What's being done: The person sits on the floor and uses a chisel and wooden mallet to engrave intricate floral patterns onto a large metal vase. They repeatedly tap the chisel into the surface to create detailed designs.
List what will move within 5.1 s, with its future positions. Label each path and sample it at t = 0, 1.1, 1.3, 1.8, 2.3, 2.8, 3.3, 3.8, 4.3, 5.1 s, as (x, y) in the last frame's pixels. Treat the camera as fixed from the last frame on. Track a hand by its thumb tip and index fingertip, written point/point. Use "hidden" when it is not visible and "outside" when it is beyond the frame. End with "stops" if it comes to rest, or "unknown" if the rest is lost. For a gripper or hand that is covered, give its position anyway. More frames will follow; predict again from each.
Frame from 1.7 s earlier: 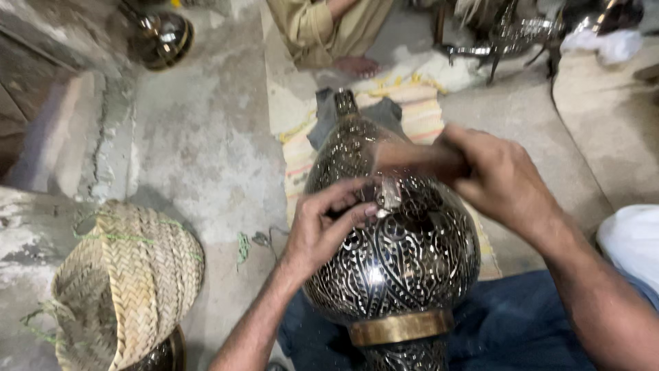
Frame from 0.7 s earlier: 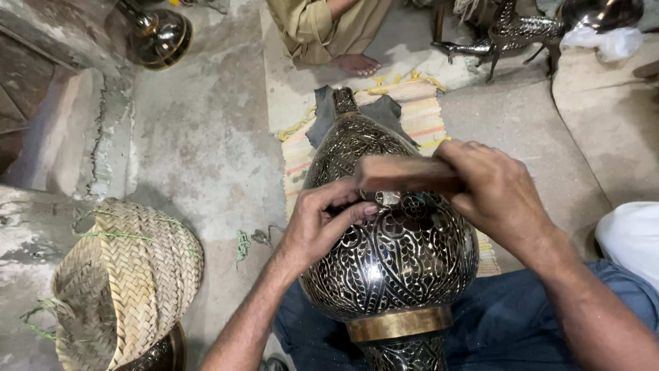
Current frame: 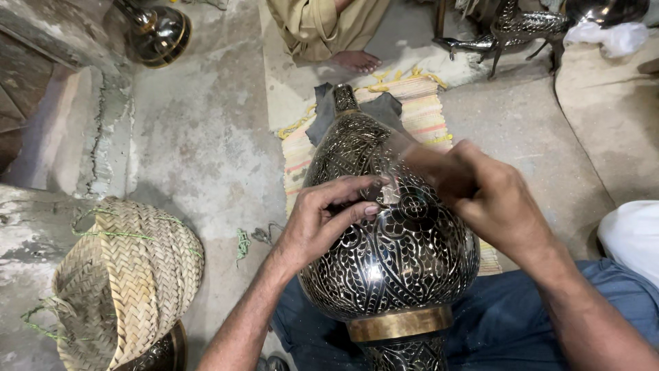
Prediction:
wooden mallet stick: (453, 175) (454, 172) (456, 179) (452, 169) (441, 193) (458, 188) (456, 185) (439, 191) (428, 139) (421, 143)
small metal chisel: (373, 194) (374, 196) (374, 196) (374, 196) (370, 201) (373, 198) (372, 198) (368, 205) (358, 187) (356, 187)
left hand: (372, 211)/(373, 181) (372, 213)/(376, 184) (372, 213)/(376, 183) (372, 214)/(380, 187) (371, 215)/(375, 186) (369, 215)/(378, 186) (365, 216)/(375, 189) (363, 215)/(368, 188) (360, 200)/(355, 174) (358, 200)/(357, 177)
right hand: (457, 190)/(451, 162) (458, 201)/(455, 176) (459, 198)/(456, 173) (449, 201)/(455, 169) (457, 206)/(455, 175) (465, 208)/(457, 178) (450, 205)/(461, 175) (463, 208)/(455, 176) (429, 150)/(427, 122) (425, 158)/(422, 133)

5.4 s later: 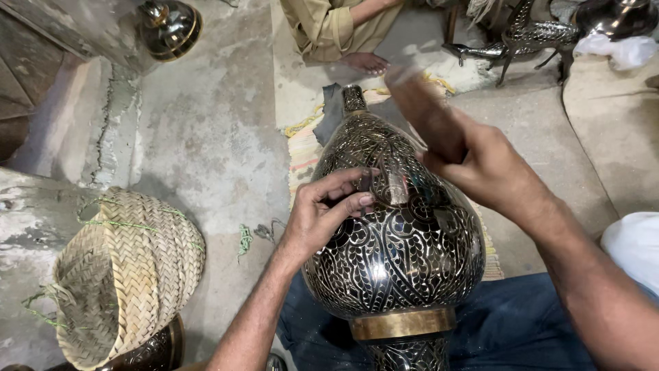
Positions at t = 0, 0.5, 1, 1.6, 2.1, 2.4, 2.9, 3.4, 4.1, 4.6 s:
wooden mallet stick: (438, 129) (430, 168) (432, 170) (434, 174) (437, 179) (440, 173) (421, 148) (406, 121) (409, 136) (415, 98)
small metal chisel: (364, 184) (365, 191) (365, 194) (368, 192) (368, 197) (368, 193) (348, 167) (353, 170) stops
left hand: (366, 200)/(365, 178) (365, 202)/(363, 176) (366, 205)/(369, 189) (367, 205)/(372, 185) (367, 206)/(372, 185) (363, 207)/(371, 185) (359, 180)/(350, 160) (361, 183)/(353, 165) stops
right hand: (435, 166)/(445, 154) (440, 172)/(433, 156) (440, 174)/(442, 157) (448, 178)/(441, 158) (452, 181)/(449, 161) (452, 181)/(448, 152) (434, 159)/(426, 137) (416, 138)/(407, 115) (415, 143)/(394, 116) (412, 132)/(410, 109)

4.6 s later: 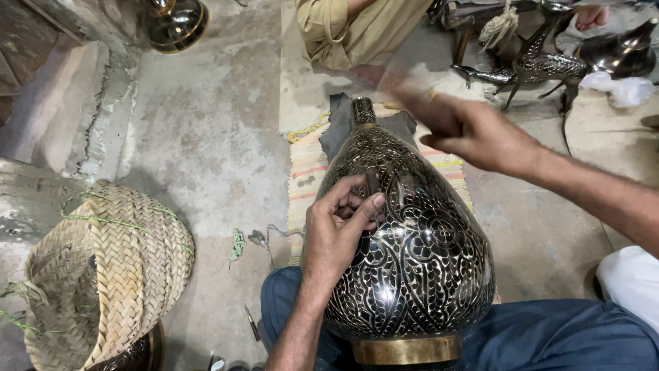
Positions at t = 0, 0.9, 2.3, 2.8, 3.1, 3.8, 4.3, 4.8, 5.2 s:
wooden mallet stick: (435, 115) (440, 130) (441, 122) (430, 150) (415, 130) (414, 129) (419, 143) (428, 98) (416, 142)
right hand: (429, 150)/(427, 126) (439, 163)/(440, 138) (433, 169)/(438, 151) (437, 161)/(423, 142) (419, 146)/(411, 126) (422, 147)/(411, 119) (426, 157)/(418, 141) (408, 127)/(409, 108) (424, 154)/(405, 128)

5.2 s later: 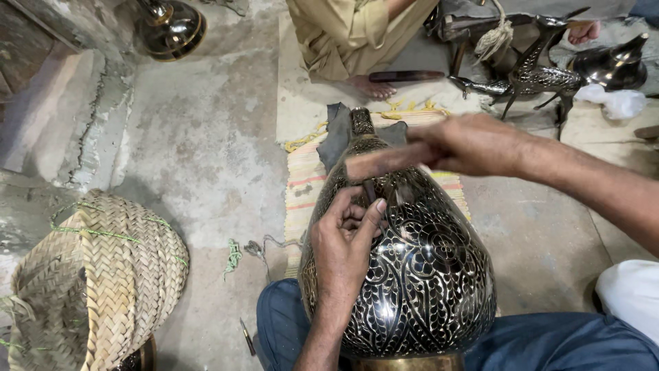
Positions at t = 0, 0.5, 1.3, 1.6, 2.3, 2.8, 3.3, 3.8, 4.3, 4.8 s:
wooden mallet stick: (418, 155) (420, 152) (424, 129) (421, 165) (425, 164) (428, 145) (434, 138) (430, 152) (419, 110) (420, 140)
small metal chisel: (371, 192) (373, 190) (375, 192) (378, 195) (382, 194) (383, 192) (384, 190) (371, 179) stops
left hand: (380, 205)/(369, 190) (381, 205)/(369, 192) (382, 209)/(371, 192) (384, 208)/(372, 190) (388, 208)/(377, 193) (387, 210)/(379, 191) (389, 209)/(377, 189) (382, 193)/(372, 180) stops
right hand: (425, 167)/(407, 140) (425, 167)/(428, 148) (415, 172)/(415, 151) (424, 176)/(411, 146) (422, 179)/(420, 157) (433, 172)/(427, 150) (434, 178)/(427, 149) (434, 165)/(424, 147) (419, 126)/(412, 103) (417, 147)/(406, 128)

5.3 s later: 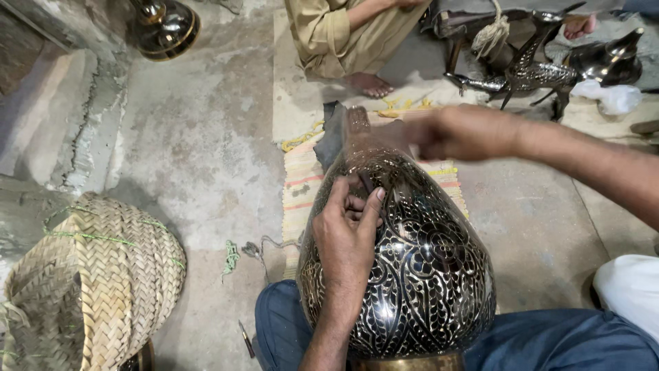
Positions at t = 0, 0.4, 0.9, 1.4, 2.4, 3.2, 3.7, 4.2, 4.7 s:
wooden mallet stick: (414, 134) (419, 117) (427, 113) (426, 120) (429, 154) (434, 129) (433, 159) (435, 160) (471, 203)
small metal chisel: (369, 183) (369, 184) (372, 184) (373, 184) (380, 184) (383, 186) (385, 186) (386, 188) (438, 205)
left hand: (377, 192)/(366, 184) (379, 194)/(366, 183) (381, 195)/(368, 185) (383, 197)/(370, 186) (387, 196)/(375, 185) (389, 200)/(380, 187) (392, 199)/(382, 186) (392, 201)/(382, 187) (440, 224)/(437, 192)
right hand: (421, 146)/(423, 133) (420, 158)/(414, 136) (422, 154)/(421, 134) (420, 156)/(421, 134) (430, 173)/(417, 146) (424, 168)/(432, 153) (426, 172)/(433, 157) (438, 177)/(428, 144) (481, 223)/(480, 189)

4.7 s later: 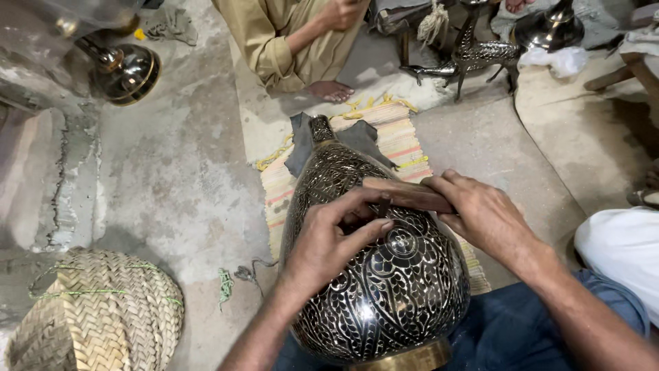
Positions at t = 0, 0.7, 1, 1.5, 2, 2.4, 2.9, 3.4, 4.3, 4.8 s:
wooden mallet stick: (427, 198) (479, 146) (448, 191) (443, 191) (445, 188) (442, 197) (445, 198) (446, 197) (442, 200) (443, 205)
right hand: (440, 215)/(432, 183) (446, 182)/(453, 172) (442, 194)/(438, 171) (447, 202)/(440, 176) (441, 200)/(435, 173) (450, 208)/(438, 186) (444, 211)/(439, 177) (447, 208)/(448, 190) (441, 204)/(432, 180) (438, 213)/(441, 185)

